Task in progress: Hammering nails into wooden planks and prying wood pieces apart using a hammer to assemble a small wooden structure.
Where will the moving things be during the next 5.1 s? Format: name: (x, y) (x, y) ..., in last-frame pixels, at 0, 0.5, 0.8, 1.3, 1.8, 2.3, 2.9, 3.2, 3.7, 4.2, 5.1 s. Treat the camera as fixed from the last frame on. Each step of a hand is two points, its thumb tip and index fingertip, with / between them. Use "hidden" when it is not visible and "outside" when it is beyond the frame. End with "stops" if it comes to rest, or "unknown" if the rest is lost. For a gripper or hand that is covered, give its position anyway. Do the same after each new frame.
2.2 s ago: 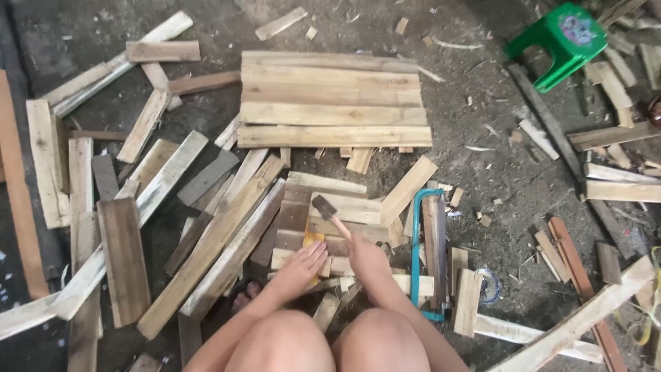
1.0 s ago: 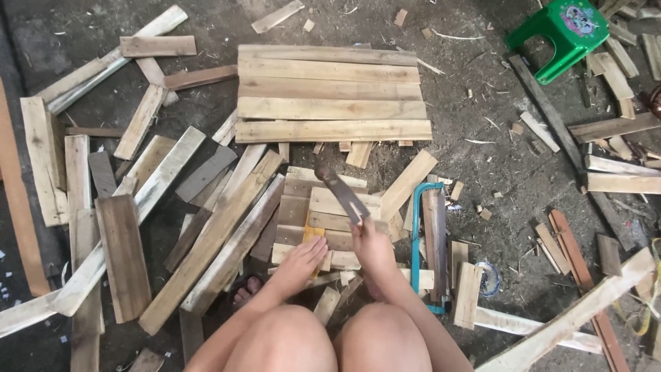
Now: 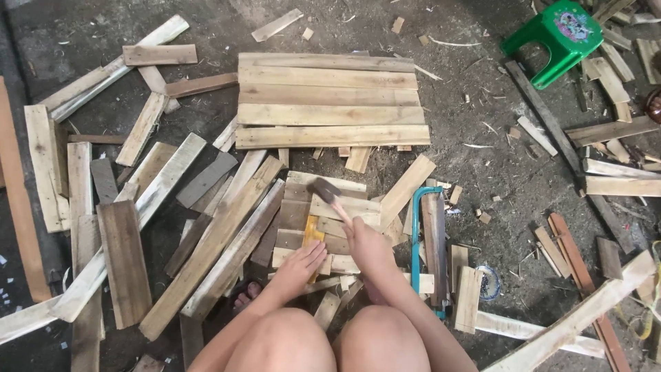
claw hammer with wooden handle: (337, 206) (331, 212) (337, 210) (376, 213) (391, 237) (380, 236) (373, 236) (382, 237) (382, 242) stops
short gray-brown wooden slat: (341, 228) (341, 228) (341, 228) (341, 228) (375, 244) (375, 243) (367, 238) (360, 233) (356, 234) (352, 232) (351, 231)
left hand: (313, 277)/(327, 252) (313, 274)/(327, 252) (309, 278)/(327, 251) (321, 276)/(321, 256) (338, 241)/(320, 246) (324, 233)/(315, 243) (327, 228)/(312, 233) (324, 238)/(306, 225) (313, 237)/(314, 220) (313, 223)/(313, 213) (311, 236)/(311, 220)
right hand: (343, 229)/(352, 234) (343, 234)/(351, 239) (346, 230)/(353, 233) (369, 236)/(374, 241) (385, 263)/(388, 264) (376, 263)/(380, 267) (369, 260)/(376, 267) (372, 260)/(377, 263) (372, 265)/(377, 272) (372, 269)/(375, 273) (369, 270)/(373, 275)

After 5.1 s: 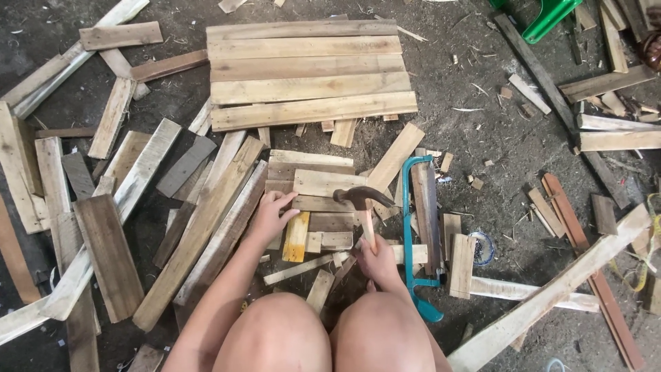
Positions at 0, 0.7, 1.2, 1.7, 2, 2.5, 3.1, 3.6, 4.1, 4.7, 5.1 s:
claw hammer with wooden handle: (367, 218) (353, 219) (334, 217) (338, 214) (335, 214) (343, 212) (353, 219) (359, 217) (356, 223) stops
short gray-brown wooden slat: (330, 205) (326, 204) (330, 204) (332, 203) (332, 202) (331, 203) (333, 203) (343, 193) (337, 200) (326, 203) (326, 202)
left hand: (297, 213)/(296, 197) (298, 212)/(296, 195) (300, 213)/(296, 193) (300, 213)/(296, 192) (300, 214)/(296, 192) (303, 214)/(297, 192) (307, 200)/(294, 210) (309, 204)/(300, 213) (308, 213)/(297, 212) (304, 208)/(294, 214) (297, 210)/(296, 218)
right hand: (359, 243)/(363, 248) (351, 245)/(356, 247) (336, 238)/(342, 238) (339, 237)/(346, 238) (337, 236)/(344, 235) (343, 234)/(351, 236) (353, 242)/(359, 243) stops

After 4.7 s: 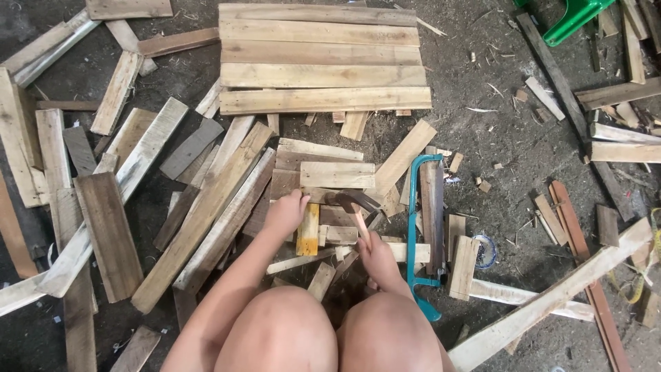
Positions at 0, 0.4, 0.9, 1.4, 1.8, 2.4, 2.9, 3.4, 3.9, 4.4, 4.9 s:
claw hammer with wooden handle: (359, 218) (359, 214) (359, 215) (357, 212) (348, 217) (350, 214) (359, 210) (380, 214) (381, 216) (358, 205) (357, 204)
short gray-brown wooden slat: (339, 197) (337, 197) (336, 197) (338, 196) (338, 190) (338, 190) (338, 190) (338, 190) (338, 190) (334, 186) (332, 184)
L-shaped piece of joined yellow and pale planks: (311, 206) (311, 206) (311, 206) (311, 206) (311, 206) (309, 201) (311, 200) (294, 195) (305, 195) stops
left hand: (311, 200)/(300, 205) (303, 201)/(301, 209) (303, 200)/(303, 207) (302, 198)/(301, 207) (294, 199)/(294, 205) (309, 227)/(296, 234) (310, 231)/(298, 232) (283, 215)/(268, 219) (315, 230)/(294, 215) (306, 194)/(306, 179) (308, 193)/(304, 178)
right hand: (357, 241)/(363, 244) (358, 239)/(364, 241) (361, 239)/(368, 240) (359, 235)/(366, 237) (348, 235)/(354, 231) (349, 234)/(356, 230) (355, 233)/(360, 236) (373, 236)/(377, 244) (371, 238)/(378, 247) (354, 230)/(357, 231) (354, 228)/(357, 230)

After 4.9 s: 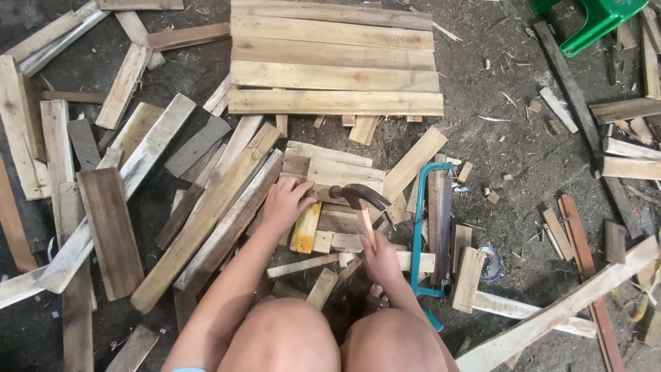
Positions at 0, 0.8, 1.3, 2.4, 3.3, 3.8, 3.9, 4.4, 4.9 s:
left hand: (315, 200)/(311, 185) (327, 197)/(307, 181) (315, 197)/(309, 205) (322, 211)/(303, 204) (310, 209)/(304, 193) (318, 196)/(311, 186) (319, 192)/(312, 187) (318, 202)/(310, 186) (314, 206)/(307, 189)

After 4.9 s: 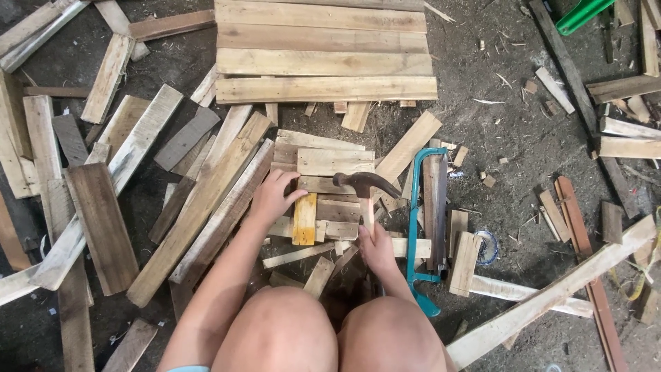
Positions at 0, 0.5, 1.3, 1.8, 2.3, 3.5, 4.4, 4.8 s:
claw hammer with wooden handle: (367, 204) (347, 204) (345, 202) (344, 201) (353, 204) (321, 199) (332, 195) (342, 200)
left hand: (306, 194)/(298, 177) (306, 194)/(299, 178) (306, 194)/(300, 177) (305, 208)/(290, 216) (307, 228)/(309, 243) (305, 231)/(317, 246) stops
right hand: (360, 227)/(361, 236) (347, 226)/(353, 228) (343, 222)/(352, 224) (340, 219)/(347, 219) (350, 226)/(355, 226) (335, 217)/(341, 217) (341, 220)/(349, 224) (345, 220)/(355, 219)

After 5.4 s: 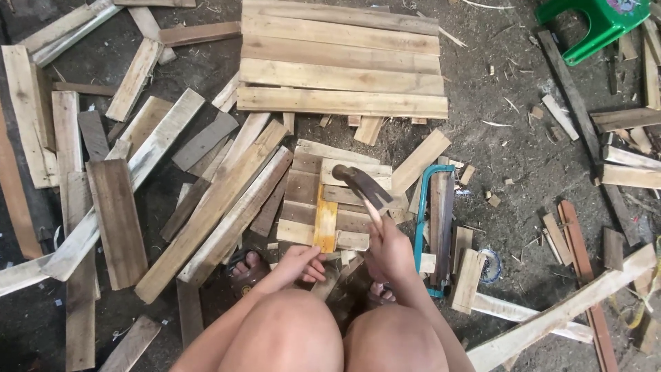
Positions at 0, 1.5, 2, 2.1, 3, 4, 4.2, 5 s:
claw hammer with wooden handle: (371, 205) (404, 228) (360, 236) (359, 237) (345, 247) (357, 238) (358, 239) (398, 219)
short gray-brown wooden slat: (362, 198) (321, 174) (287, 185) (283, 181) (276, 175) (284, 163) (285, 164) (323, 197)
L-shaped piece of joined yellow and pale planks: (327, 202) (315, 190) stops
left hand: (319, 246)/(324, 258) (285, 190)/(272, 202) (292, 190)/(292, 210) (287, 197)/(288, 213) (268, 176)/(265, 178) (289, 176)/(282, 182) (285, 176)/(282, 174) (317, 213)/(307, 206)
right hand: (367, 229)/(376, 230) (395, 255)/(395, 263) (365, 254)/(373, 252) (363, 256)/(372, 253) (352, 263)/(352, 267) (357, 254)/(364, 266) (357, 254)/(363, 266) (386, 251)/(395, 254)

